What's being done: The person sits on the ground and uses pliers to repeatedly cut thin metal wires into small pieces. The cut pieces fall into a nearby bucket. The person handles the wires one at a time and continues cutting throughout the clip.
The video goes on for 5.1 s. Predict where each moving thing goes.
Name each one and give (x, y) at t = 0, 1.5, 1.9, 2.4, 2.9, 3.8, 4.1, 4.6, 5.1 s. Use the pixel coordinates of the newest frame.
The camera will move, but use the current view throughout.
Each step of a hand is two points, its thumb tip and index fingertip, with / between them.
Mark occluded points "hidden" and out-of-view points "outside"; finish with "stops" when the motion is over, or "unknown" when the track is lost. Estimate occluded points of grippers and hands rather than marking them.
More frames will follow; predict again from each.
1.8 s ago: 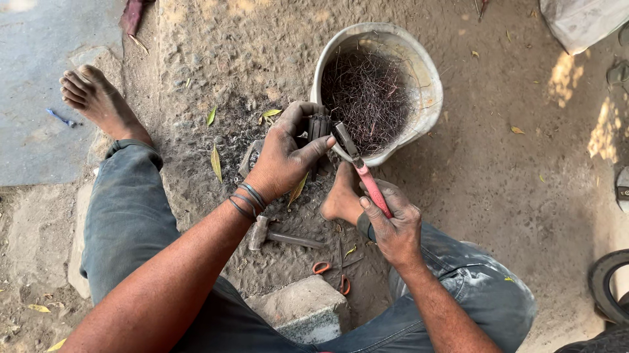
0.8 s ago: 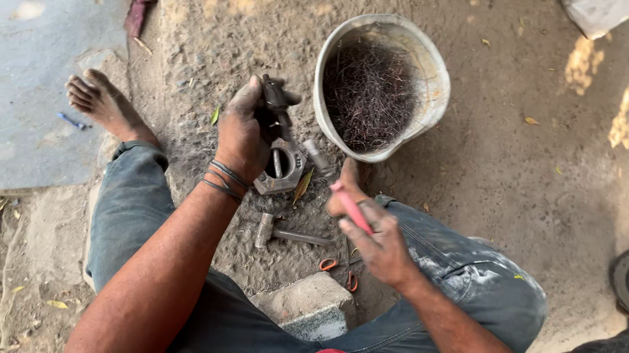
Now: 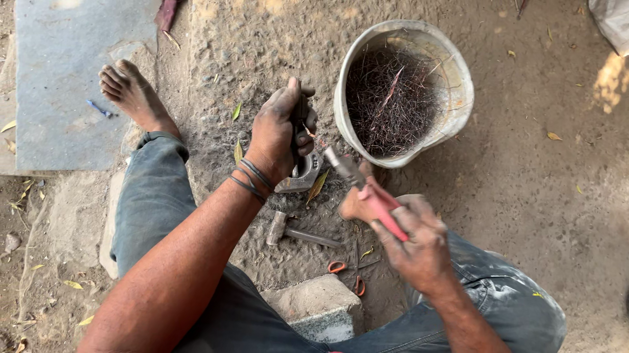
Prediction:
red-handled pliers: (366, 191) (401, 174) (401, 168) (377, 175) (380, 188) (385, 177) (380, 195) (398, 179) (391, 181)
dark motor armature with shaft: (299, 118) (340, 137) (341, 135) (335, 139) (344, 144) (342, 146) (347, 152) stops
left hand: (290, 81)/(311, 94) (343, 109)/(354, 116) (337, 104)/(360, 106) (332, 113)/(347, 116) (345, 112)/(377, 117) (342, 119)/(361, 124) (350, 118)/(380, 123) (358, 176)/(354, 154) (354, 164)/(357, 141)
right hand: (373, 224)/(384, 212) (397, 209)/(415, 206) (401, 204)/(412, 196) (385, 206)/(392, 183) (411, 221)/(398, 238) (389, 203)/(397, 189) (384, 227)/(376, 233) (397, 217)/(390, 225) (388, 218)/(385, 217)

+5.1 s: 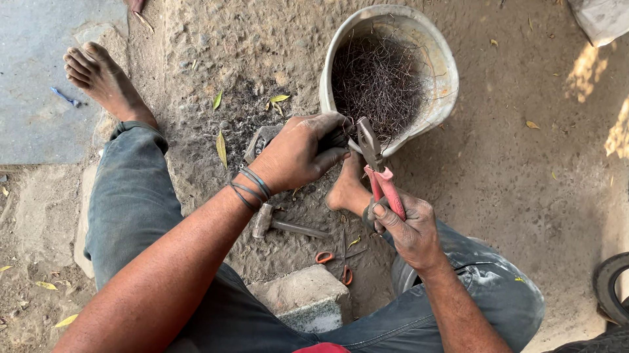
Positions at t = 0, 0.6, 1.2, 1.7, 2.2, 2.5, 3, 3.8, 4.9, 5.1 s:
red-handled pliers: (378, 171) (382, 166) (339, 201) (356, 194) (422, 161) (411, 162) (371, 164) (370, 181) (391, 126) (367, 138)
dark motor armature with shaft: (334, 139) (321, 116) (285, 98) (286, 93) (316, 105) (311, 118) (327, 129) (333, 138) (322, 116) (316, 119)
thin copper wire strand: hidden hidden (293, 133) (294, 125) (365, 107) (369, 107) (382, 103) hidden hidden hidden
left hand: (341, 154)/(344, 130) (322, 131)/(328, 93) (268, 70)/(294, 88) (274, 69)/(292, 92) (310, 85)/(330, 106) (306, 92)/(329, 109) (317, 102)/(344, 126) (331, 111)/(331, 147) (347, 126)/(333, 118) (340, 126)/(329, 116)
right hand: (375, 208)/(372, 207) (375, 207)/(372, 190) (350, 234)/(356, 221) (368, 224)/(374, 213) (415, 198)/(429, 200) (402, 192)/(412, 187) (371, 195)/(377, 166) (382, 214)/(371, 198) (395, 115)/(379, 130) (365, 142)/(353, 151)

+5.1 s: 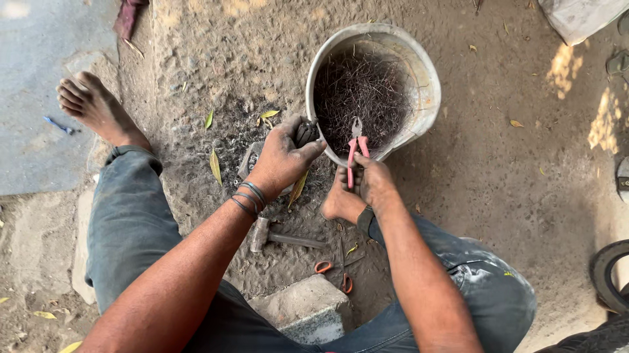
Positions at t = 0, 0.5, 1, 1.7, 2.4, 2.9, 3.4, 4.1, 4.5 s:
red-handled pliers: (358, 147) (396, 162) (360, 173) (367, 173) (371, 171) (383, 175) (370, 181) (375, 178) (374, 177)
dark motor armature with shaft: (306, 133) (325, 131) (318, 135) (314, 129) (318, 132) (339, 152) (326, 140) stops
left hand: (329, 139)/(318, 130) (339, 150)/(328, 119) (339, 153)/(326, 114) (299, 107)/(322, 118) (301, 128)/(320, 115) (334, 174)/(350, 138) (333, 165)/(348, 126) (339, 163)/(332, 126) (338, 159)/(337, 123)
right hand: (355, 151)/(345, 161) (404, 199)/(386, 193) (367, 210)/(358, 200) (370, 208)/(360, 201) (373, 207)/(362, 200) (379, 213)/(379, 191) (375, 214)/(379, 187) (378, 210)/(382, 184) (378, 208)/(380, 184)

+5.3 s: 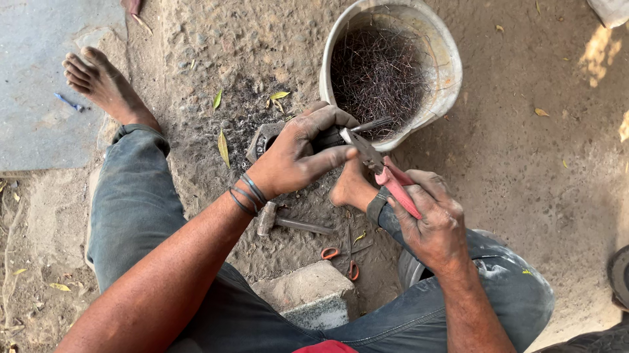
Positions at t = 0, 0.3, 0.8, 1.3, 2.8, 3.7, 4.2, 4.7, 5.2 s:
red-handled pliers: (383, 171) (389, 168) (396, 169) (390, 166) (376, 169) (364, 171) (357, 180) (337, 191) (357, 184)
dark motor armature with shaft: (332, 137) (340, 131) (343, 131) (335, 131) (331, 131) (326, 124) (327, 125) (306, 108) (299, 96)
left hand: (352, 155)/(352, 126) (341, 151)/(357, 112) (352, 155)/(354, 115) (351, 152)/(352, 115) (331, 159)/(345, 108) (355, 139)/(347, 115) (319, 99)/(345, 112) (294, 79)/(311, 99) (282, 76)/(309, 76)
right hand: (392, 199)/(400, 179) (394, 197)/(404, 178) (396, 201)/(404, 180) (397, 196)/(404, 170) (381, 200)/(389, 177) (367, 202)/(380, 200) (371, 219)/(363, 235) (342, 230)/(344, 245) (361, 222)/(363, 238)

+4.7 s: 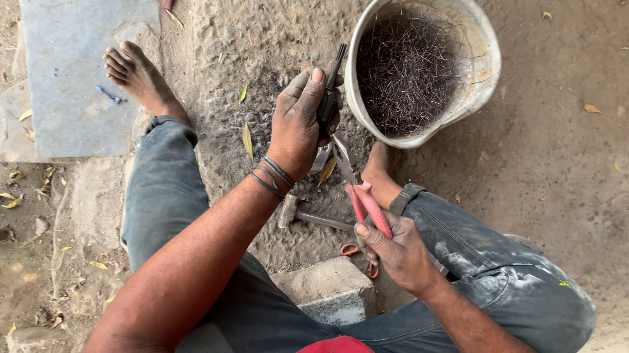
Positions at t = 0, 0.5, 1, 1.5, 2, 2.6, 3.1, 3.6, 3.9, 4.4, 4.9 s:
red-handled pliers: (358, 187) (379, 181) (359, 191) (379, 173) (388, 172) (394, 168) (398, 165) (378, 185) (368, 175) (384, 179) (389, 166)
dark motor armature with shaft: (328, 102) (322, 89) (322, 83) (338, 85) (343, 99) (356, 107) (352, 111) (343, 112) (341, 99) (339, 114) (337, 122)
left hand: (317, 72)/(334, 92) (306, 68)/(333, 68) (315, 61)/(327, 70) (356, 106)/(356, 53) (362, 126)/(352, 80) (357, 137)/(359, 83) (355, 137)/(364, 88) (358, 113)/(357, 118) (352, 86)/(346, 107) (369, 142)/(354, 112) (369, 160)/(345, 120)
right hand: (361, 228)/(363, 242) (381, 220)/(382, 236) (363, 236)/(358, 244) (376, 215)/(367, 208) (383, 212)/(382, 191) (388, 209)/(391, 186) (395, 204)/(407, 177) (384, 221)/(388, 209) (374, 219)/(367, 231) (383, 218)/(387, 197) (394, 202)/(402, 172)

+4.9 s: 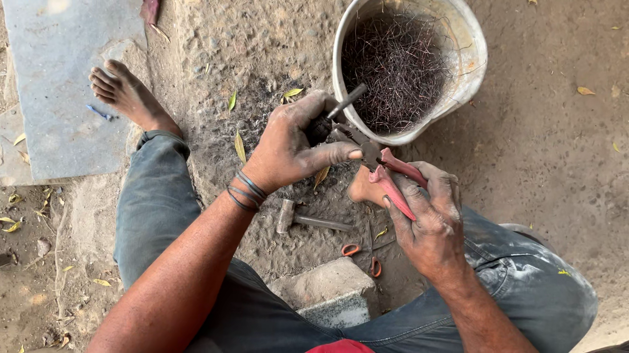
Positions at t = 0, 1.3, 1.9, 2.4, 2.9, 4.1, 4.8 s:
red-handled pliers: (379, 165) (385, 184) (387, 169) (388, 186) (374, 182) (380, 164) (386, 171)
dark motor armature with shaft: (323, 125) (325, 133) (331, 128) (335, 136) (331, 128) (324, 121) (328, 140)
left hand: (358, 160)/(332, 123) (313, 99)/(347, 123) (368, 150)/(342, 130) (374, 158)/(352, 135) (333, 113)/(342, 129) (315, 94)/(334, 112) (334, 105)/(340, 133)
right hand: (388, 201)/(393, 170) (376, 214)/(377, 195) (392, 200)/(404, 181) (380, 218)/(388, 206) (377, 226)/(378, 235) (382, 201)/(389, 169) (389, 202)/(402, 191)

